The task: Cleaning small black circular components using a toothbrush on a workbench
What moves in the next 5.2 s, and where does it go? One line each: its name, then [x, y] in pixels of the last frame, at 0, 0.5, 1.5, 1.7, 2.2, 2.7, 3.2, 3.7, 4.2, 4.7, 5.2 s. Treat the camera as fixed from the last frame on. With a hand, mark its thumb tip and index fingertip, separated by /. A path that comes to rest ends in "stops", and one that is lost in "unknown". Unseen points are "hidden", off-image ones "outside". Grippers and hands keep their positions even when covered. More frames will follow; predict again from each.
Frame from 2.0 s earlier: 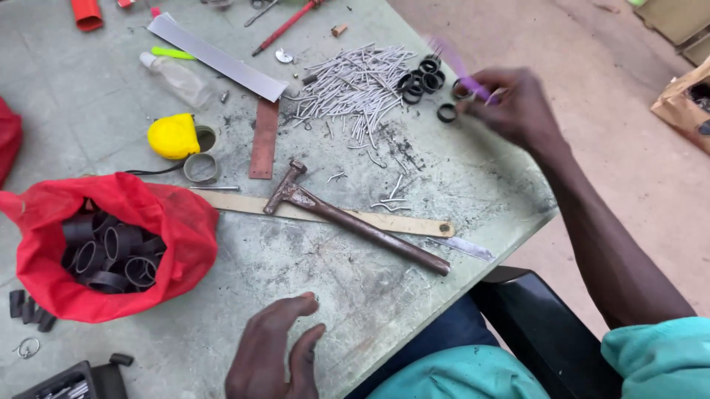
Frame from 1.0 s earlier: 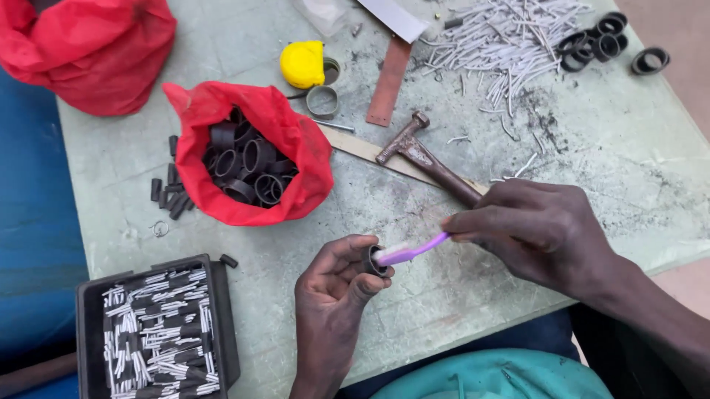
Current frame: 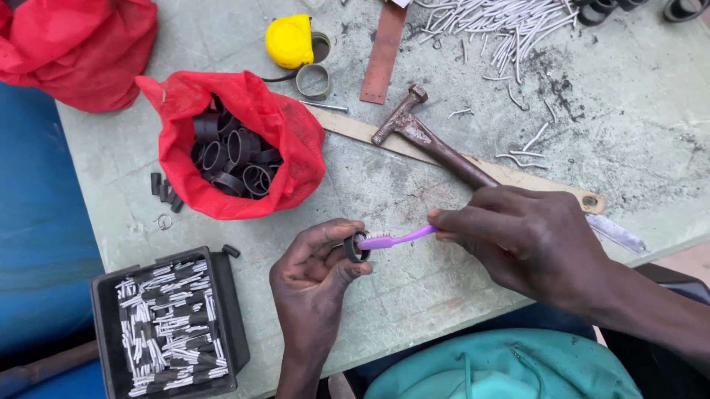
purple toothbrush: [413, 235] [450, 151] [400, 242] [393, 255] [402, 236] [417, 226] [401, 235] [428, 242] [401, 268] [413, 211] [407, 213]
small black ring: [357, 246] [347, 237] [362, 251] [354, 247] [363, 249] [325, 235] [361, 249] [340, 245] [337, 245] [344, 241] [350, 241]
left hand: [369, 260]/[350, 234] [350, 244]/[342, 223] [350, 268]/[362, 224] [340, 266]/[361, 227] [344, 258]/[367, 230] [328, 253]/[315, 227] [355, 262]/[364, 231] [345, 260]/[325, 239] [341, 259]/[316, 242] [340, 263]/[331, 258] [344, 259]/[334, 262]
right hand: [449, 234]/[433, 219] [492, 180]/[474, 205] [431, 253]/[418, 229] [427, 268]/[415, 245] [449, 215]/[427, 215] [465, 239]/[453, 259] [447, 221]/[419, 219] [476, 252]/[472, 283] [447, 280]/[431, 295] [432, 224]/[424, 210] [428, 226]/[425, 218]

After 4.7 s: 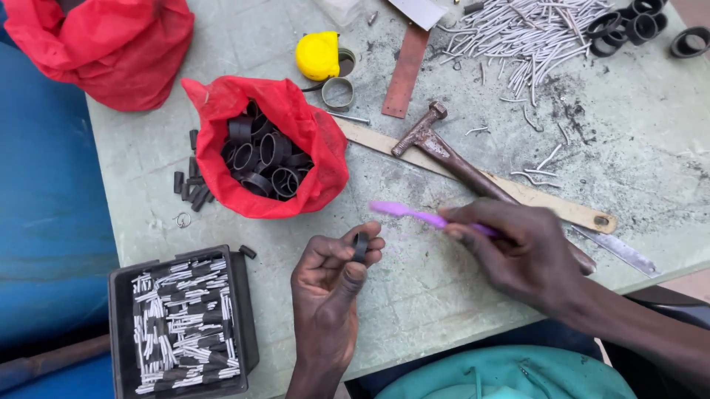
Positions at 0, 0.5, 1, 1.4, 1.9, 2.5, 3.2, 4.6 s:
purple toothbrush: [430, 219] [424, 221] [420, 243] [451, 210] [511, 146] [356, 91] [266, 67] outside
small black ring: [361, 246] [365, 247] [373, 252] [352, 244] [266, 241] hidden hidden hidden
red cloth bag of black rings: [270, 147] [270, 147] [270, 147] [270, 147] [270, 147] [268, 152] [261, 166] [270, 152]
left hand: [361, 265]/[350, 260] [364, 261]/[353, 265] [364, 261]/[367, 227] [350, 263]/[342, 223] [282, 256]/[253, 221] [248, 176]/[208, 179] [239, 184]/[243, 180] [378, 289]/[393, 278]
right hand: [449, 233]/[441, 218] [445, 234]/[442, 226] [458, 235]/[441, 226] [488, 240]/[487, 264] [529, 168]/[530, 155] [332, 144]/[342, 109] [282, 114]/[309, 125] [654, 39]/[656, 34]

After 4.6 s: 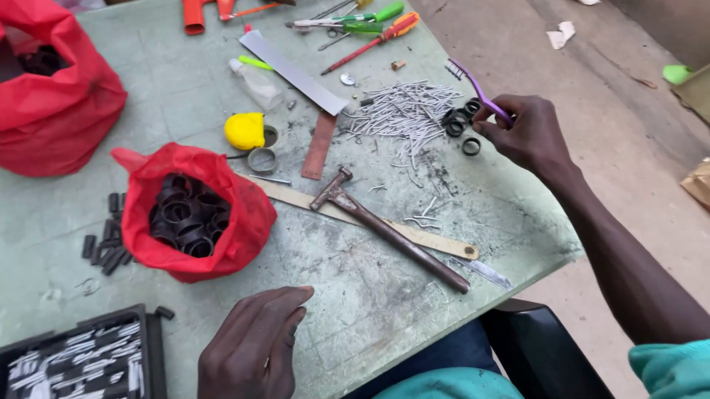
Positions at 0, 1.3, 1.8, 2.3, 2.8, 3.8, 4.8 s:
purple toothbrush: [481, 95] [339, 257] [343, 248] [342, 254] [353, 251] [350, 285] [345, 252]
small black ring: [470, 146] [315, 276] [315, 276] [316, 280] [295, 277] [288, 278] [294, 282]
left hand: [295, 307]/[308, 298] [307, 277]/[300, 252] [308, 279]/[286, 237] [302, 280]/[310, 254] [297, 280]/[285, 256] [290, 279]/[284, 257] [286, 283]/[289, 259]
right hand: [475, 127]/[475, 124] [356, 263]/[344, 246] [362, 255]/[354, 244] [366, 240]/[353, 237] [373, 259]/[361, 247] [370, 285]/[355, 289] [368, 257]/[355, 246]

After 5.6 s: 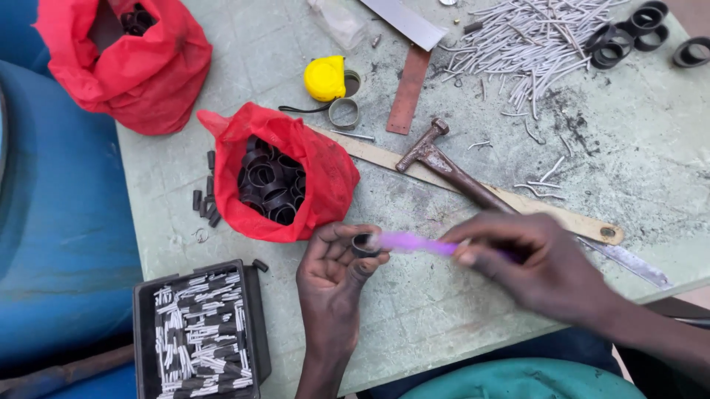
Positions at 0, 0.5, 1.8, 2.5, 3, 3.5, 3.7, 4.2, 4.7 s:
purple toothbrush: [433, 246] [440, 215] [449, 227] [429, 246] [430, 245] [447, 253] [420, 260] [441, 234] [431, 224]
small black ring: [365, 245] [353, 242] [372, 245] [360, 253] [379, 255] [376, 255] [375, 260] [366, 258] [363, 250]
left hand: [375, 257]/[357, 233] [354, 255]/[349, 228] [371, 256]/[366, 228] [382, 266]/[353, 273] [380, 267]/[364, 255] [387, 273]/[365, 244] [384, 282]/[365, 243] [353, 277]/[369, 240] [353, 267]/[368, 236]
right hand: [456, 259]/[438, 247] [459, 224]/[450, 208] [481, 236]/[461, 263] [449, 255]/[433, 248] [460, 241]/[442, 226] [485, 256]/[472, 293] [444, 269]/[428, 258] [483, 244]/[457, 234] [447, 234]/[437, 218]

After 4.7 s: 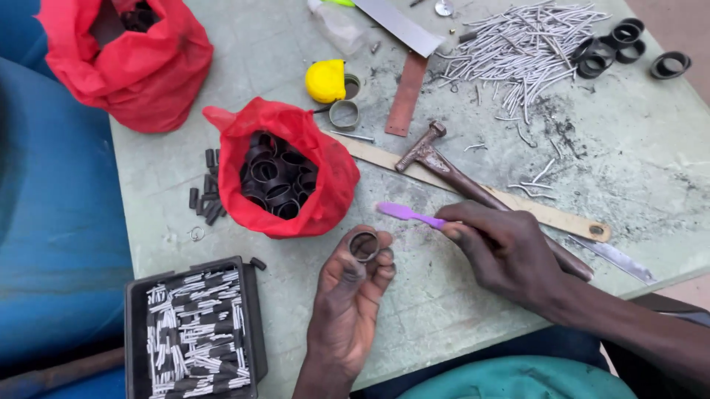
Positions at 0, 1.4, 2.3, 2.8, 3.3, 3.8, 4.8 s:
purple toothbrush: [430, 221] [470, 201] [457, 211] [450, 207] outside [705, 16] [448, 197]
small black ring: [364, 246] [422, 270] [417, 265] [392, 265] hidden hidden hidden
small black ring: [670, 64] [670, 64] [670, 64] [670, 64] [670, 64] [666, 67] [381, 254]
wider black ring: [669, 67] [669, 67] [669, 67] [669, 67] [669, 67] [665, 70] [596, 116]
left hand: [355, 262]/[368, 234] [402, 275]/[435, 265] [427, 284]/[396, 265] [395, 282]/[374, 266] [283, 211]/[236, 168] [403, 271]/[409, 254] [393, 270]/[370, 242]
right hand: [447, 230]/[436, 215] [447, 227]/[454, 237] [479, 216]/[459, 234] [475, 207]/[470, 199] outside [666, 61]/[676, 60] [472, 209]/[452, 188]

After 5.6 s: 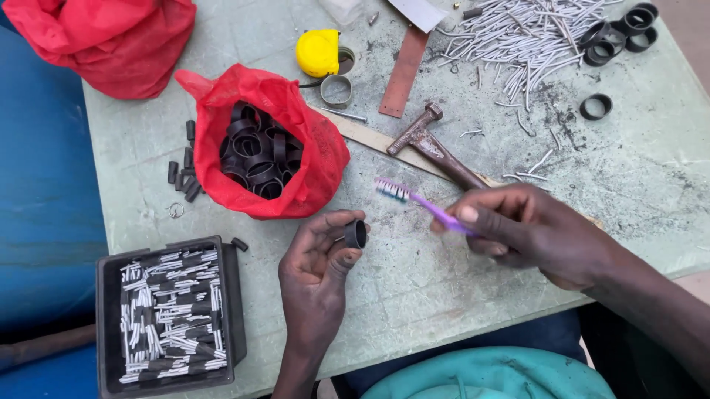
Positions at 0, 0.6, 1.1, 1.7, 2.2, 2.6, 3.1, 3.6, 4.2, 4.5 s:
purple toothbrush: [430, 207] [431, 222] [411, 237] [424, 230] [414, 235] [431, 206] [404, 238] [425, 209] [420, 219] [430, 263]
small black ring: [356, 234] [353, 236] [360, 243] [348, 233] [364, 247] [345, 235] [348, 239] [362, 245] [353, 244] [334, 246]
left hand: [357, 245]/[351, 218] [354, 246]/[347, 230] [351, 250]/[369, 224] [348, 250]/[345, 221] [371, 260]/[371, 228] [354, 251]/[335, 226] [346, 252]/[349, 221] [358, 254]/[346, 207] [360, 255]/[355, 229] [349, 248]/[328, 242]
right hand: [463, 216]/[438, 237] [471, 231]/[453, 261] [446, 238]/[426, 221] [449, 245]/[433, 227] [469, 225]/[429, 219] [462, 228]/[437, 232] [451, 224]/[422, 222] [461, 222]/[446, 203] [454, 231]/[437, 223] [459, 256]/[463, 294]

